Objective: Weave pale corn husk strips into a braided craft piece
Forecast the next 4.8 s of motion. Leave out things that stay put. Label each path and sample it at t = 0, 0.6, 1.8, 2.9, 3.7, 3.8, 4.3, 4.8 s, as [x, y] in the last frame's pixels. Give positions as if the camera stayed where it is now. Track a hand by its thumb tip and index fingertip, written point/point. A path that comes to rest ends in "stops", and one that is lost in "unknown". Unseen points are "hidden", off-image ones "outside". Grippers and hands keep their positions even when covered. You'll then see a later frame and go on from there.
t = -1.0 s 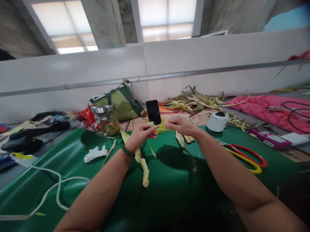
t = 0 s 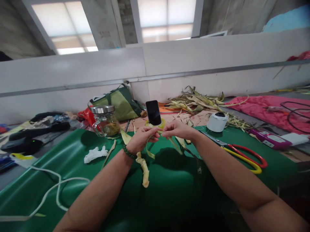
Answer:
left hand: [162, 127]/[160, 133] [164, 127]/[166, 132] [164, 130]/[162, 132] [161, 128]/[157, 133] [161, 128]/[160, 132] [158, 124]/[159, 127] [160, 127]/[158, 128] [153, 119]/[155, 125]
right hand: [161, 136]/[165, 137] [159, 133]/[158, 134] [160, 133]/[163, 133] [161, 131]/[162, 133] [167, 118]/[166, 123] [166, 117]/[166, 128] [150, 139]/[156, 145] [163, 126]/[163, 128]

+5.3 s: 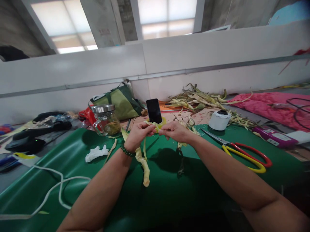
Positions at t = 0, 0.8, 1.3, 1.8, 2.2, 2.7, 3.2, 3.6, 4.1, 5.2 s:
pale corn husk braid with loose strips: [155, 127] [155, 132] [156, 132] [158, 132] [164, 135] [155, 127] [156, 124] [153, 125] [151, 126] [159, 127]
left hand: [159, 125]/[154, 130] [162, 137]/[159, 138] [162, 131]/[160, 136] [165, 136]/[161, 140] [168, 143]/[166, 148] [162, 127]/[160, 127] [162, 128]/[162, 122] [157, 123]/[157, 122] [158, 126]/[156, 126] [163, 130]/[162, 128]
right hand: [157, 131]/[163, 139] [161, 129]/[160, 132] [165, 124]/[162, 125] [165, 122]/[163, 127] [161, 124]/[162, 126] [163, 121]/[163, 120] [160, 125]/[158, 127] [158, 127]/[158, 129] [157, 130]/[153, 129] [161, 122]/[165, 122]

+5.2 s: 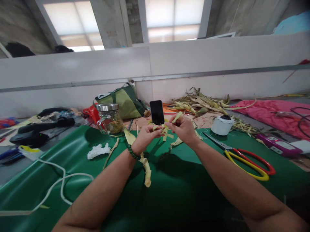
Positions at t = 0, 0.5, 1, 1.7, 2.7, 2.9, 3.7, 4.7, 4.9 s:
left hand: [167, 131]/[165, 129] [163, 128]/[161, 128] [159, 127]/[156, 127] [161, 127]/[157, 127] [162, 130]/[160, 130] [164, 131]/[162, 132] [169, 129]/[165, 135] [171, 133]/[165, 138] [169, 131]/[165, 138]
right hand: [165, 123]/[169, 124] [162, 126]/[165, 127] [161, 136]/[158, 134] [163, 134]/[157, 135] [160, 130]/[160, 136] [162, 128]/[164, 137] [164, 132]/[166, 132] [163, 122]/[166, 133] [169, 118]/[168, 121]

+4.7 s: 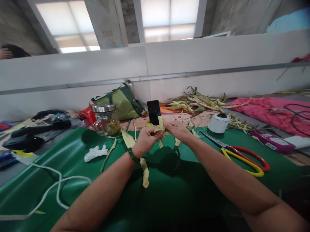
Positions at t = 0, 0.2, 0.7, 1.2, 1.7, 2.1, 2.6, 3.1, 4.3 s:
pale corn husk braid with loose strips: [159, 128] [160, 128] [156, 128] [156, 128] [155, 128] [156, 128] [166, 135] [155, 128] [157, 130]
left hand: [168, 132]/[163, 138] [166, 131]/[162, 138] [158, 130]/[158, 133] [156, 132]/[157, 135] [160, 134]/[157, 140] [161, 136]/[158, 143] [172, 142]/[166, 147] [164, 131]/[161, 134] [166, 134]/[164, 134]
right hand: [160, 122]/[164, 133] [165, 118]/[166, 120] [162, 129]/[164, 135] [161, 133]/[163, 135] [160, 131]/[162, 134] [157, 131]/[157, 132] [168, 116]/[162, 117] [165, 124]/[166, 126] [167, 120]/[171, 123]

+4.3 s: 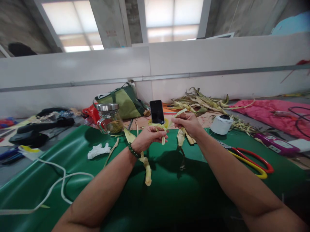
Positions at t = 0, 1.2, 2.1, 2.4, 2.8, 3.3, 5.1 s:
left hand: [169, 133]/[166, 134] [161, 124]/[158, 126] [170, 136]/[168, 135] [168, 135]/[166, 133] [164, 129]/[163, 129] [164, 127]/[159, 127] [165, 131]/[164, 131]
right hand: [170, 120]/[174, 123] [161, 140]/[166, 143] [163, 125]/[165, 129] [166, 118]/[168, 128] [164, 134]/[167, 134] [161, 128]/[164, 132] [164, 123]/[166, 125]

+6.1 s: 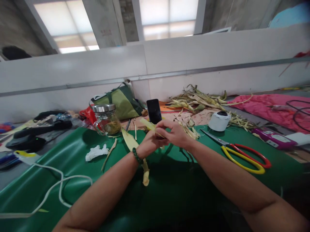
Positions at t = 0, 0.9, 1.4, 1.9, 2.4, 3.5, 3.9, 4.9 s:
pale corn husk braid with loose strips: [155, 129] [158, 131] [159, 133] [159, 133] [159, 137] [158, 132] [158, 125] [161, 127]
left hand: [171, 134]/[168, 137] [162, 129]/[162, 134] [163, 134]/[158, 136] [162, 133]/[160, 135] [162, 139]/[160, 141] [160, 132]/[159, 125] [159, 125]/[160, 127] [164, 131]/[162, 135]
right hand: [156, 129]/[155, 130] [163, 129]/[169, 130] [167, 136]/[169, 139] [166, 137]/[168, 139] [161, 136]/[163, 139] [160, 138]/[162, 140] [160, 125]/[161, 131] [162, 122]/[167, 132]

